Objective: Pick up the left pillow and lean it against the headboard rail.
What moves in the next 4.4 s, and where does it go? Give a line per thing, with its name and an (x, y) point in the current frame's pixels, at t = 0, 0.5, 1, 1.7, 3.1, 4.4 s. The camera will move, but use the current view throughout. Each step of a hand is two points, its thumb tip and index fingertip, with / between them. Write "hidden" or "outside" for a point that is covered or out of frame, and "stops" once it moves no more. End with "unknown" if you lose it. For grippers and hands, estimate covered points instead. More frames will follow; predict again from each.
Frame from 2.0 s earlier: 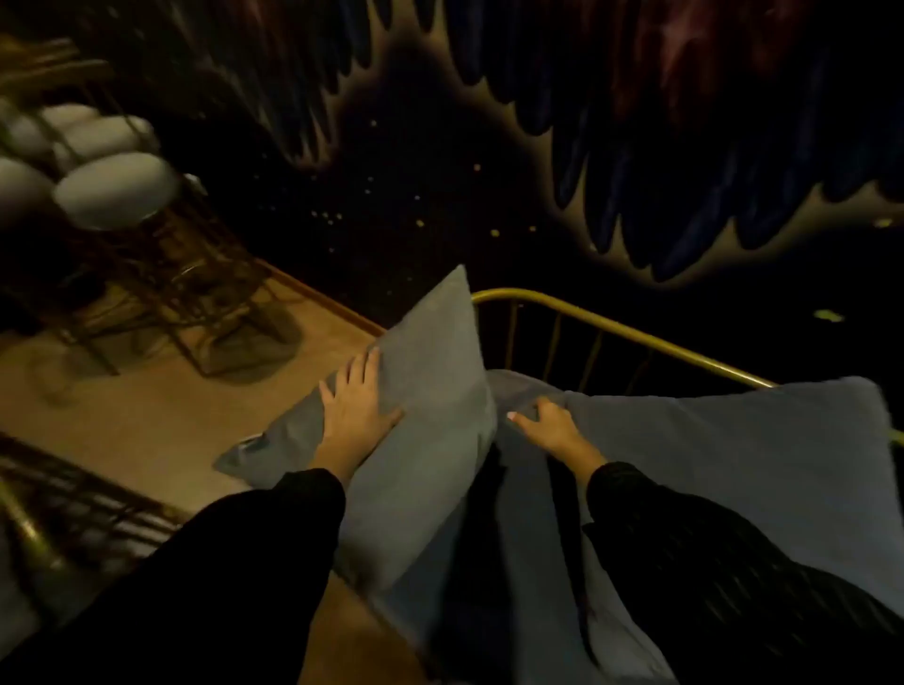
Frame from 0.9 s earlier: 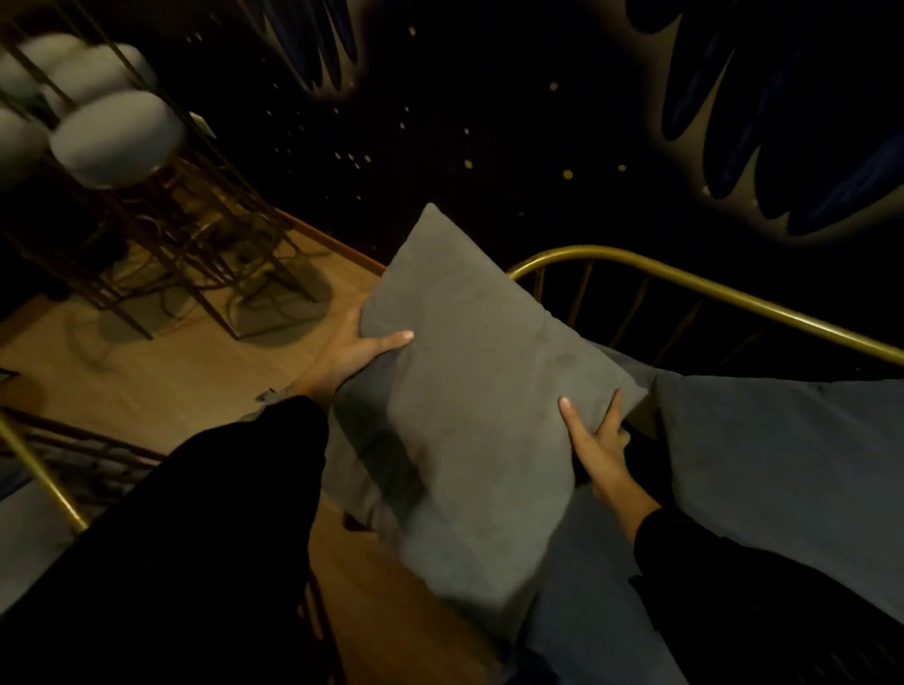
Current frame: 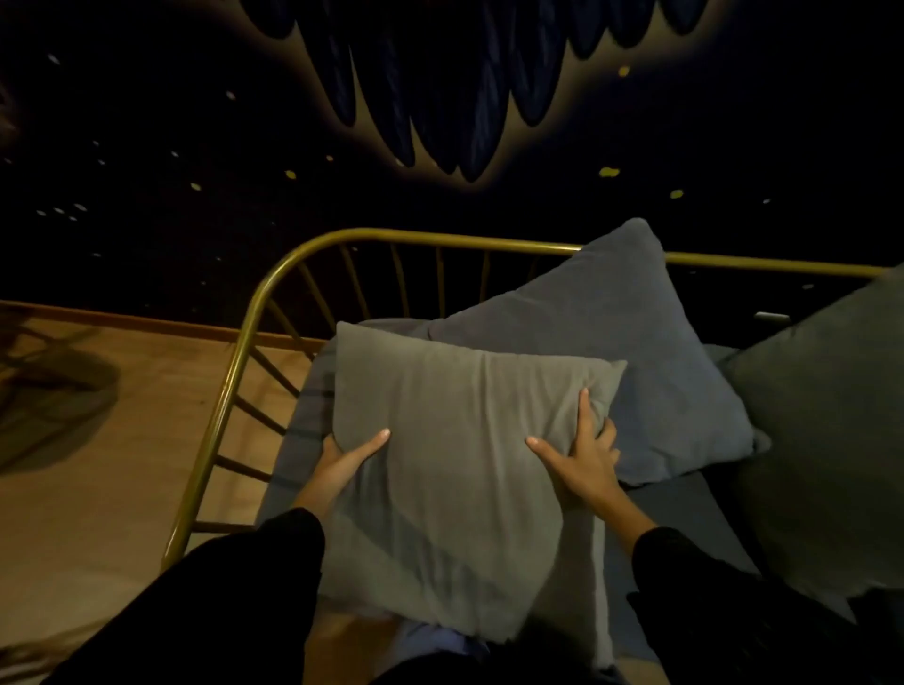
light gray pillow: (466, 480) (447, 492) (438, 480) stops
blue-gray pillow: (621, 353) (621, 353) (621, 353) (607, 367) (442, 267) (455, 282)
left hand: (387, 427)/(357, 423) (409, 444)/(343, 419) (488, 378)/(486, 337) (597, 309)/(553, 273) (358, 282)/(327, 254) (383, 279)/(337, 286)
right hand: (528, 438)/(587, 388) (492, 444)/(545, 404) (593, 420)/(635, 422) (680, 399)/(708, 441) (509, 257)/(573, 225) (516, 289)/(556, 296)

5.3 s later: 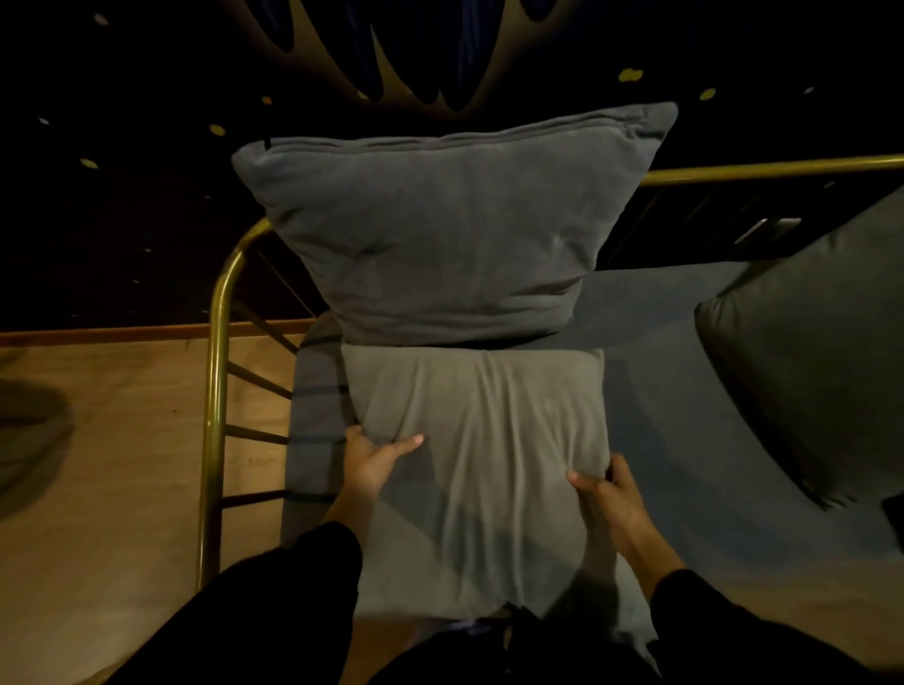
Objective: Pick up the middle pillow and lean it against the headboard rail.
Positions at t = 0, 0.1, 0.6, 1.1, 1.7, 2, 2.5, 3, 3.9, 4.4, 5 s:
light gray pillow: (483, 473) (480, 468) (478, 460) hidden hidden hidden (643, 401) stops
light gray pillow: (819, 353) (819, 353) (819, 353) (819, 353) outside outside outside (799, 440) (754, 436) (764, 440) (764, 440)
left hand: (418, 442)/(373, 431) (418, 447)/(370, 435) (498, 465)/(473, 414) outside/(869, 255) outside/(877, 224) outside/(890, 226) outside/(829, 281) (783, 373)/(694, 393) (752, 373)/(685, 386) (814, 373)/(772, 349) outside
right hand: (569, 477)/(585, 466) (572, 464)/(586, 449) (574, 486)/(589, 462) outside outside outside outside outside (897, 365)/outside outside outside

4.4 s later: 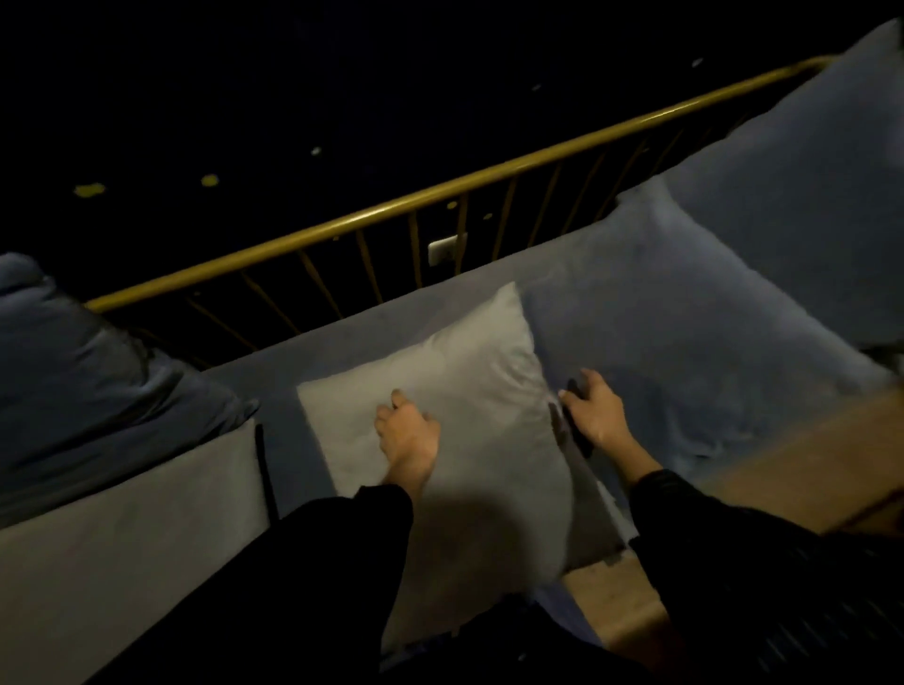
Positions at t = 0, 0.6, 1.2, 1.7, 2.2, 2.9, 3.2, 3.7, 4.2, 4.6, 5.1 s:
light gray pillow: (452, 466) (452, 466) (452, 466) (452, 466) (452, 466) (452, 466) (469, 466) (546, 482) (530, 469) (533, 452) (533, 452)
blue-gray pillow: (692, 332) (707, 316) (732, 308) (740, 106) (438, 175) (434, 217) (444, 243) (444, 243) (444, 243) (444, 243) (432, 241)
left hand: (424, 414)/(395, 396) (634, 259)/(610, 245) (663, 248)/(616, 231) (572, 136)/(504, 86) (323, 254)/(249, 230) (373, 347)/(303, 353) (402, 431)/(378, 458) (478, 450)/(435, 475) (477, 468)/(430, 466) (410, 407)/(358, 423) (385, 338)/(344, 325)
right hand: (564, 395)/(582, 377) (715, 365)/(776, 409) (717, 383)/(764, 390) (752, 206)/(810, 161) (504, 205)/(534, 124) (505, 294)/(533, 275) (511, 386)/(524, 384) (593, 407)/(598, 395) (572, 412)/(580, 383) (533, 326)/(553, 293) (512, 287)/(512, 245)

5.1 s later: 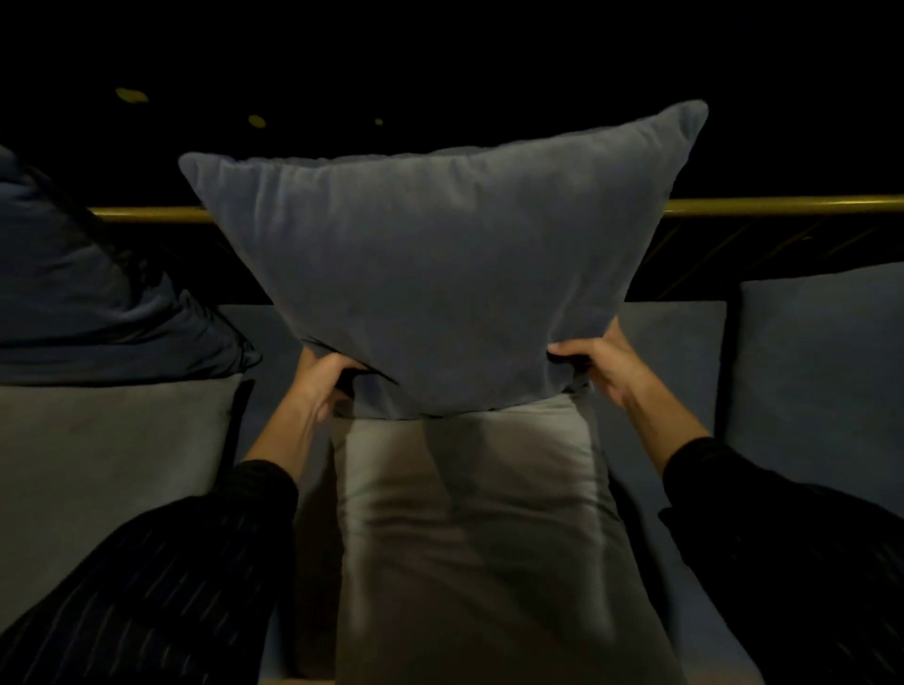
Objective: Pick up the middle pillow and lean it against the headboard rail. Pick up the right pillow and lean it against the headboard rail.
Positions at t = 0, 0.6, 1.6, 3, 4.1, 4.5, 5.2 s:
light gray pillow: (487, 544) (487, 544) (478, 548) outside stops
blue-gray pillow: (455, 275) (458, 270) (416, 204) stops
blue-gray pillow: (826, 388) (826, 388) (826, 388) (889, 418) outside (516, 457) (460, 438)
left hand: (375, 358)/(346, 322) (373, 391)/(319, 369) (389, 469)/(354, 432) (853, 371)/(775, 370) outside/(884, 423) (595, 603)/(373, 556) outside
right hand: (544, 356)/(569, 303) (533, 346)/(580, 321) (526, 482)/(581, 455) outside outside (771, 573)/(763, 445) outside

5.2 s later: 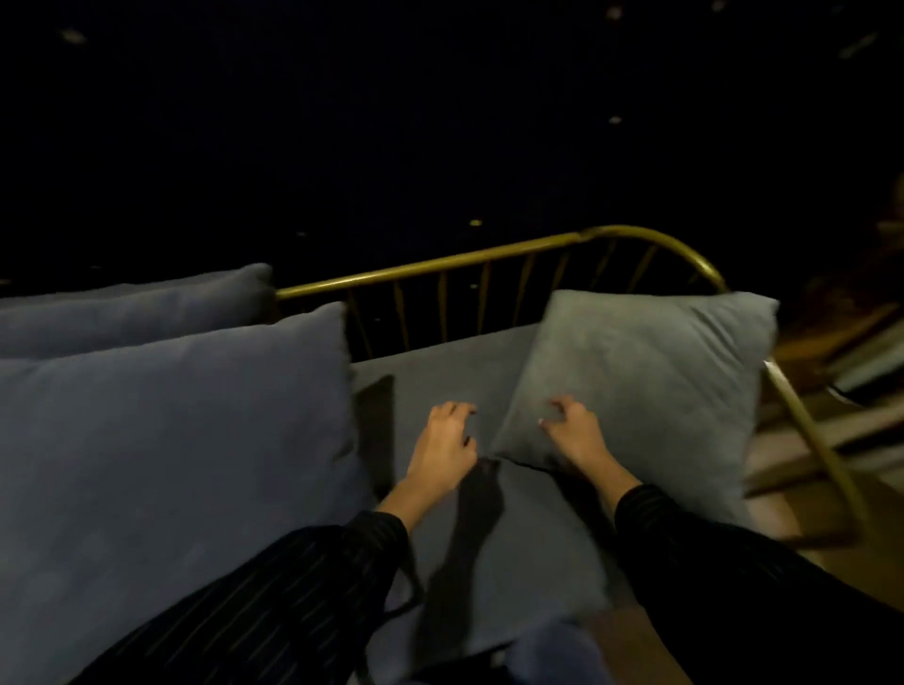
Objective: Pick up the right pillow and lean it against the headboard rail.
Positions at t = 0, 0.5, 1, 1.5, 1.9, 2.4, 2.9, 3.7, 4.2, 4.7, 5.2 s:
blue-gray pillow: (162, 473) (162, 473) (162, 473) (162, 473) (162, 473) (162, 473) (162, 473) (252, 473) (371, 273) (513, 243) (512, 303)
light gray pillow: (650, 395) (642, 390) (625, 400) (578, 442) (553, 503) (557, 512) (534, 487) stops
left hand: (466, 440)/(469, 412) (578, 358)/(546, 365) (584, 347)/(561, 363) (530, 402)/(503, 418) (510, 446)/(480, 468) (498, 465)/(469, 481) (220, 458)/(194, 440) (104, 460)/(38, 480) (309, 242)/(214, 243) (465, 256)/(409, 241) (474, 300)/(424, 300)
right hand: (541, 425)/(551, 408) (686, 378)/(763, 391) (683, 391)/(735, 388) (653, 389)/(670, 380) (635, 438)/(640, 430) (611, 445)/(642, 426) (325, 435)/(364, 395) (319, 441)/(341, 409) (498, 278)/(507, 257) (611, 241)/(626, 206) (599, 293)/(618, 279)

